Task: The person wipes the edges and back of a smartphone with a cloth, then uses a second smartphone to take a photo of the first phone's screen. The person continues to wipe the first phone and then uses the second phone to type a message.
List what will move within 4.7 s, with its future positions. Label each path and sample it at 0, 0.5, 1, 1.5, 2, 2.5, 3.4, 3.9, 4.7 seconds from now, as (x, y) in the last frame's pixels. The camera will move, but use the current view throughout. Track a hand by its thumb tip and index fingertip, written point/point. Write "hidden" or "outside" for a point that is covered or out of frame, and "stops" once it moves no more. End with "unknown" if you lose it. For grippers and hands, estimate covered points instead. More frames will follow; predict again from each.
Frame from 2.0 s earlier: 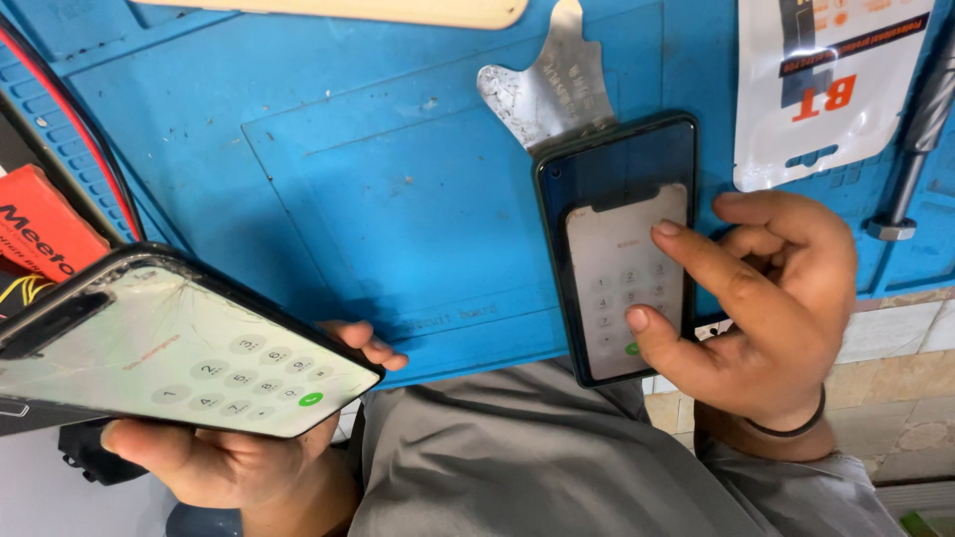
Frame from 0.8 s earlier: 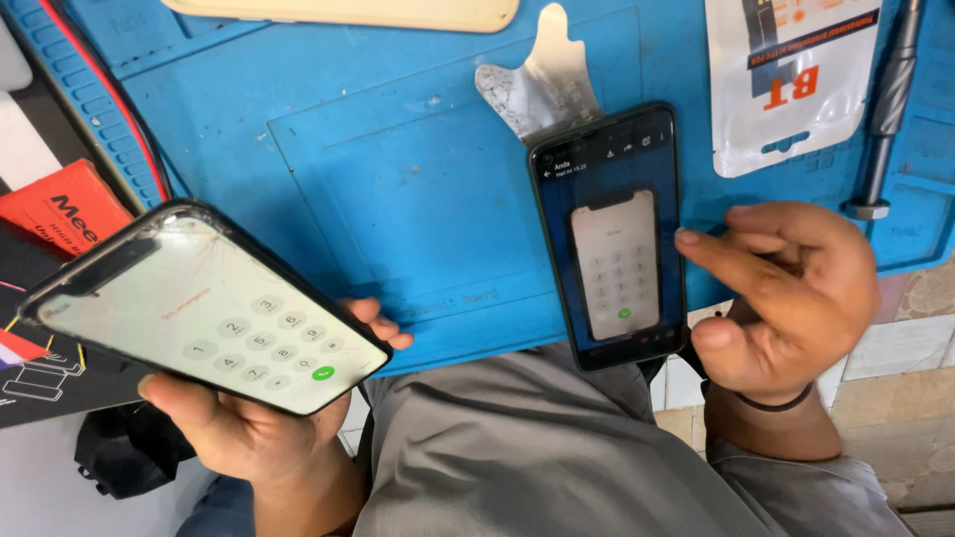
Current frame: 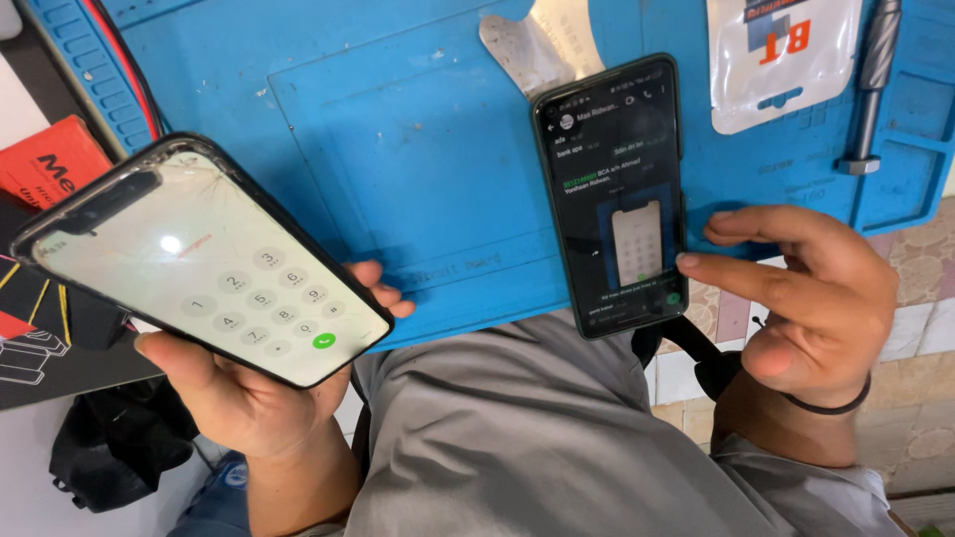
black iPhone with cracked screen: (209, 263) (212, 265) (232, 273) (278, 271) (296, 284) (318, 368) (368, 289) (385, 299) (372, 266)
smartphone in dark green case: (613, 198) (613, 198) (613, 198) (638, 171) (541, 242) stops
left hand: (136, 347)/(273, 250) (137, 357)/(271, 265) (160, 349)/(291, 250) (197, 337)/(322, 236) (204, 349)/(346, 249) (248, 401)/(408, 313) (254, 325)/(438, 272) (263, 337)/(436, 252) (267, 314)/(421, 241)
right hand: (753, 369)/(704, 254) (752, 401)/(682, 308) (821, 299)/(752, 201) (764, 144)/(719, 175) (555, 280)/(542, 182) (267, 334)/(241, 274) (486, 388)/(449, 281) (464, 391)/(428, 284) (658, 247)/(676, 141)

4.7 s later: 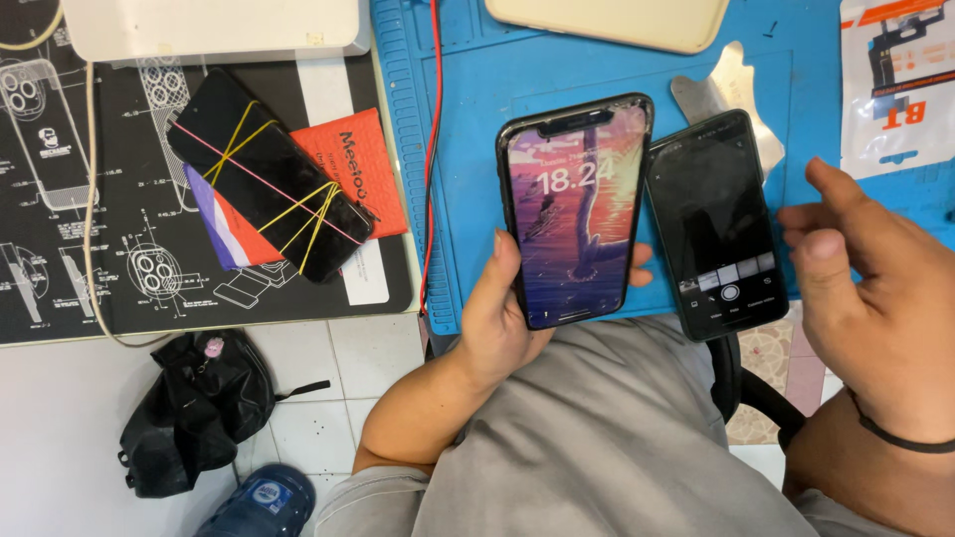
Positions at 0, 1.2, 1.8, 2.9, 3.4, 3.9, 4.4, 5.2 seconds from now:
black iPhone with cracked screen: (575, 213) (549, 187) (521, 197) (540, 202) (515, 201) (513, 194) (500, 193) (478, 181)
smartphone in dark green case: (716, 225) (715, 238) (664, 241) (664, 241) (664, 241) (671, 231) (686, 227) (759, 264)
left hand: (495, 230)/(606, 208) (471, 218)/(595, 201) (435, 226)/(572, 209) (453, 213)/(568, 202) (442, 225)/(554, 207) (440, 228)/(565, 204) (425, 234)/(547, 192) (408, 220)/(525, 175)
right hand: (799, 225)/(809, 166) (739, 271)/(754, 194) (637, 313)/(714, 165) (550, 314)/(600, 165) (763, 211)/(788, 156) (782, 213)/(734, 197) (802, 254)/(735, 179) (813, 325)/(758, 211)

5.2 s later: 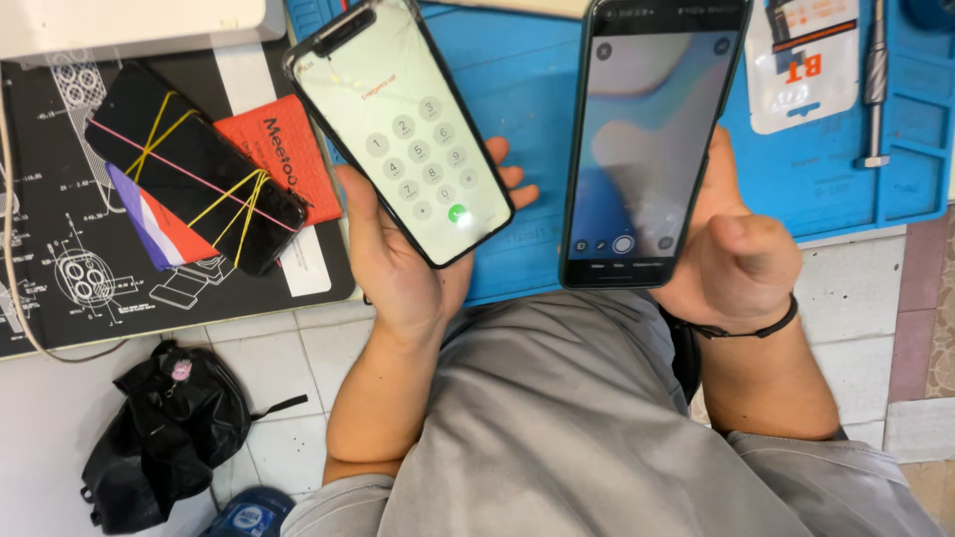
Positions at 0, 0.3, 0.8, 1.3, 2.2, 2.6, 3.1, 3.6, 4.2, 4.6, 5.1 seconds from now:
black iPhone with cracked screen: (400, 131) (408, 135) (413, 126) (411, 106) (405, 119) (401, 120) (400, 116) (395, 111) stops
smartphone in dark green case: (649, 142) (685, 147) (566, 262) (491, 321) (492, 372) (495, 368) (497, 391) (516, 418) stops
left hand: (333, 175)/(448, 124) (340, 178)/(445, 117) (340, 152)/(419, 87) (343, 146)/(435, 105) (322, 143)/(434, 97) (318, 144)/(427, 93) (316, 142)/(424, 88) (307, 142)/(409, 74) stops
right hand: (726, 219)/(665, 125) (724, 233)/(692, 113) (581, 387)/(617, 154) (544, 423)/(544, 221) (539, 451)/(542, 257) (545, 450)/(542, 264) (550, 466)/(555, 274) (564, 485)/(576, 295) (560, 491)/(567, 304) (561, 488)/(565, 306) (558, 484)/(560, 310)

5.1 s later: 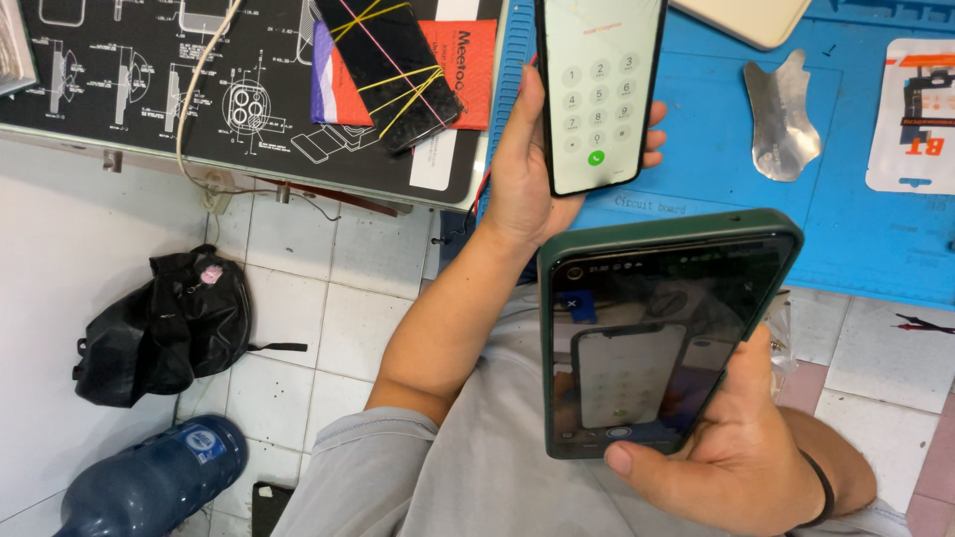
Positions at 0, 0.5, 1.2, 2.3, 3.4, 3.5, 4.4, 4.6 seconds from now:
black iPhone with cracked screen: (600, 81) (601, 81) (601, 79) (553, 117) (568, 138) stops
smartphone in dark green case: (654, 337) (655, 338) (660, 331) (843, 207) (861, 184) (861, 182) (837, 166) (828, 164)
left hand: (519, 75)/(625, 63) (521, 73)/(627, 65) (523, 73)/(630, 67) (529, 68)/(568, 76) (628, 180)/(541, 59) (644, 163)/(556, 38) (727, 171)/(774, 161) (720, 160)/(774, 184)
right hand: (622, 442)/(697, 279) (620, 438)/(699, 272) (629, 449)/(690, 270) outside/(857, 179) outside/(890, 151) outside/(893, 151) (929, 273)/(873, 158) (942, 276)/(849, 163)

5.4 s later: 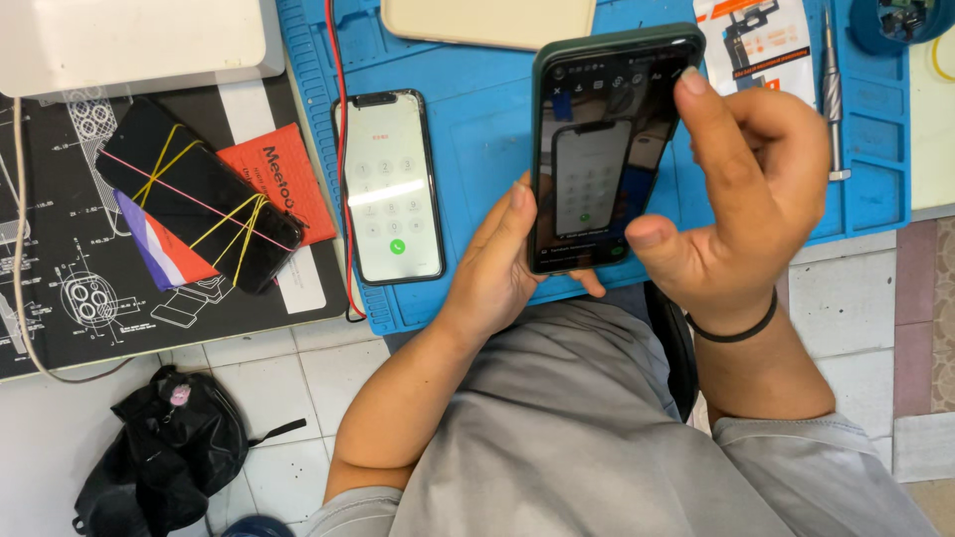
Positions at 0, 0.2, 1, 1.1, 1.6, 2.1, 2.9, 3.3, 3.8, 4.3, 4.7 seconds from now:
smartphone in dark green case: (604, 149) (608, 149) (621, 149) (617, 148) (615, 152) stops
right hand: (628, 235)/(693, 92) (613, 272)/(658, 147) (585, 271)/(608, 154) (595, 276)/(620, 161) (648, 224)/(699, 107) (666, 181)/(765, 85) (683, 100)/(719, 39) (679, 120)/(725, 20) (706, 85)/(711, 33) (698, 96)/(713, 43) (609, 149)/(705, 33)

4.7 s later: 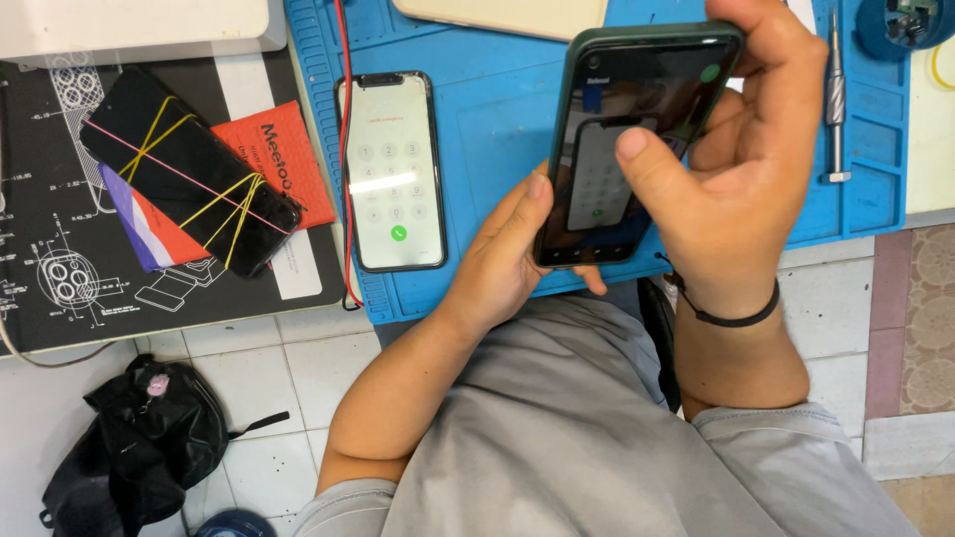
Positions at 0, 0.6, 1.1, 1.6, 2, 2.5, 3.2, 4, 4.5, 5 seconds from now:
right hand: (618, 135)/(722, 17) (601, 143)/(717, 33) (598, 146)/(717, 28) (664, 134)/(728, 28) (619, 147)/(728, 33) (586, 155)/(730, 38) (601, 131)/(735, 35) (682, 155)/(754, 13) (721, 99)/(745, 36) (627, 88)/(750, 38)

